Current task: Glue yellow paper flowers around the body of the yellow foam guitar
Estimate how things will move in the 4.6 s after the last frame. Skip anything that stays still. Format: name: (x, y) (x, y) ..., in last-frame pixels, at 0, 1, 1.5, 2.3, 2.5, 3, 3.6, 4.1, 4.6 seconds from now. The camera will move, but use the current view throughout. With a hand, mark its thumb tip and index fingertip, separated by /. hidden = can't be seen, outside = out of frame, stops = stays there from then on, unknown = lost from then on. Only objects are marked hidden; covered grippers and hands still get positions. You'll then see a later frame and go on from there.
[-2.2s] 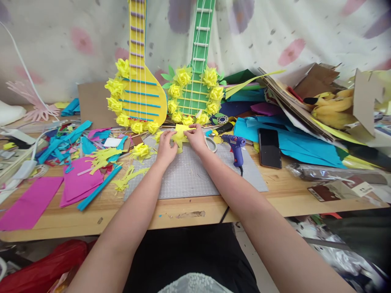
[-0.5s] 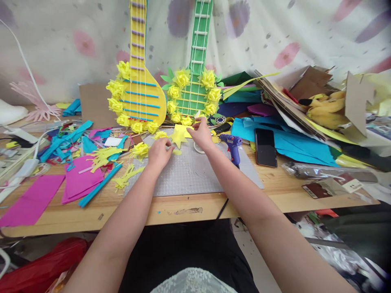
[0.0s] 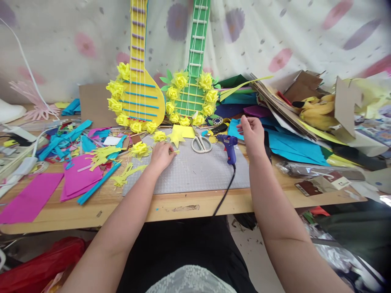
purple hot glue gun: (229, 145) (236, 134) (199, 147) (199, 146) (199, 146) (200, 147) (200, 147) (231, 139) (231, 145)
small yellow paper petal: (176, 151) (170, 144) (176, 145) (177, 144) (177, 144) (177, 145) (177, 145) (173, 142) (169, 141)
left hand: (175, 153)/(172, 153) (172, 145)/(170, 142) (175, 146)/(170, 142) (176, 146)/(172, 143) (177, 146)/(172, 143) (177, 145)/(173, 142) (177, 146)/(174, 143) (174, 144)/(171, 141) (171, 142)/(167, 140)
right hand: (243, 117)/(240, 121) (225, 135)/(225, 140) (192, 153)/(193, 150) (191, 152)/(192, 149) (191, 151)/(193, 148) (192, 152)/(194, 150) (192, 152)/(195, 151) (221, 140)/(223, 143) (223, 139)/(236, 132)

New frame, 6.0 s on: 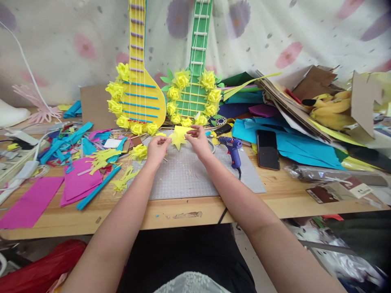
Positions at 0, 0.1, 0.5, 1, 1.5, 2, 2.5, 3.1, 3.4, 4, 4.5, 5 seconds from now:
left hand: (172, 138)/(169, 142) (172, 139)/(169, 141) (174, 140)/(172, 144) (173, 141)/(171, 145) (165, 141)/(164, 139) (171, 143)/(166, 136) (175, 141)/(170, 136) (179, 144)/(175, 138) (178, 144)/(173, 133) (169, 133)/(167, 132) (177, 137)/(180, 137) (171, 135)/(174, 136)
right hand: (185, 136)/(191, 129) (190, 136)/(195, 129) (191, 139)/(192, 131) (183, 145)/(176, 133) (182, 145)/(175, 136) (183, 146)/(175, 136) (190, 143)/(185, 131) (187, 140)/(191, 130) (185, 140)/(191, 130) (185, 143)/(192, 133) (186, 144)/(192, 134) (197, 127)/(196, 127)

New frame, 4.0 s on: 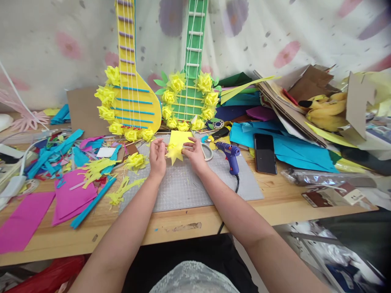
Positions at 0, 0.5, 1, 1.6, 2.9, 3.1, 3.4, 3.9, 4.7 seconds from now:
purple hot glue gun: (230, 153) (230, 153) (230, 153) (232, 152) (205, 150) (204, 150) (204, 148) (204, 149) (207, 147)
yellow paper flower: (175, 151) (179, 148) (174, 149) (166, 147) (177, 148) stops
left hand: (165, 142)/(163, 140) (174, 146)/(177, 144) (167, 142)/(171, 143) (161, 140)/(168, 134) (170, 139)/(176, 140) (171, 140)/(176, 141) stops
right hand: (182, 150)/(189, 139) (183, 151)/(189, 140) (194, 136)/(193, 135) (229, 153)/(230, 146) (197, 155)/(200, 156) (196, 156)/(199, 155) (196, 154)/(198, 154) (198, 155)/(199, 154) (198, 153)/(199, 151)

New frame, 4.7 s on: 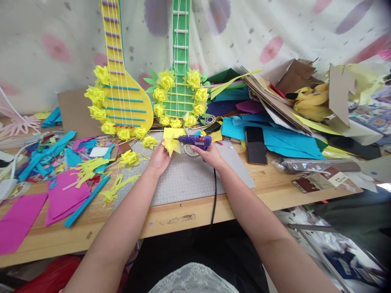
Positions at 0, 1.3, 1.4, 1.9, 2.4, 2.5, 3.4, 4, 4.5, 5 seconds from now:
purple hot glue gun: (198, 142) (202, 142) (200, 143) (202, 142) (225, 143) (225, 143) (226, 146) stops
yellow paper flower: (171, 145) (171, 145) (172, 145) (168, 144) (156, 139) (153, 138) (151, 130) (155, 130) (150, 125) (147, 123)
left hand: (165, 139)/(168, 140) (165, 136)/(169, 136) (164, 137)/(169, 136) (161, 138)/(165, 134) (150, 133)/(156, 127) (146, 130)/(153, 124) (150, 138)/(153, 124) (146, 137)/(145, 121) (118, 136)/(107, 126) (121, 137)/(114, 127)
right hand: (190, 147)/(191, 146) (193, 146)/(197, 150) (192, 148)/(196, 151) (195, 147)/(197, 149) (217, 145)/(221, 147) (217, 146)/(220, 147) (149, 136)/(155, 127) (154, 135)/(160, 126) (151, 131)/(150, 120) (149, 128)/(146, 121)

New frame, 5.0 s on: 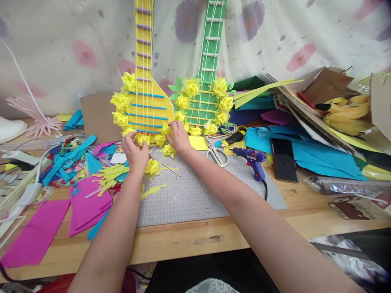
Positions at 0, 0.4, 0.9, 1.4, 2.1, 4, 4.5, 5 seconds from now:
purple hot glue gun: (253, 159) (253, 159) (253, 159) (253, 159) (253, 159) hidden (264, 147) (220, 155)
yellow paper flower: (169, 151) (169, 151) (169, 151) (169, 151) (169, 151) (170, 154) (180, 146) (188, 155)
left hand: (143, 144)/(137, 134) (146, 144)/(141, 133) (166, 148)/(171, 128) (168, 147)/(170, 125) (167, 148)/(171, 125) (170, 157)/(174, 144) (177, 146)/(177, 142) (184, 155)/(184, 151)
right hand: (169, 135)/(167, 127) (171, 138)/(171, 125) (181, 137)/(186, 128) (188, 144)/(193, 136) (193, 147)/(193, 139) unknown

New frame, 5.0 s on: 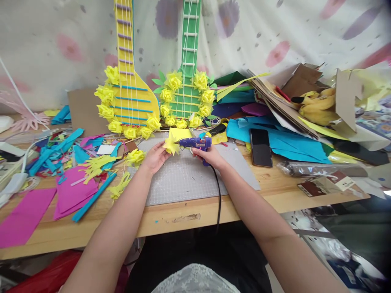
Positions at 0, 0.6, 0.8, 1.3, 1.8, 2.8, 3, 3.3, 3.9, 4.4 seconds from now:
purple hot glue gun: (198, 143) (199, 145) (197, 145) (197, 144) (197, 144) (198, 145) (196, 146) (199, 144) (208, 139) (213, 136)
yellow paper flower: (171, 146) (170, 145) (170, 145) (172, 146) (171, 145) (173, 146) (172, 146) (172, 146) (172, 143) (152, 109)
left hand: (167, 145)/(167, 142) (167, 145)/(166, 141) (167, 145)/(166, 141) (170, 146)/(168, 142) (167, 147)/(167, 141) (170, 148)/(169, 143) (170, 147)/(168, 142) (169, 147)/(168, 142) (166, 145)/(167, 140) (153, 112)/(146, 102)
right hand: (191, 148)/(195, 152) (192, 150)/(197, 154) (190, 150)/(195, 153) (190, 149)/(195, 152) (191, 149)/(195, 152) (191, 151)/(194, 152) (190, 153)/(194, 153) (192, 150)/(195, 152) (200, 141)/(203, 147) (206, 136)/(206, 144)

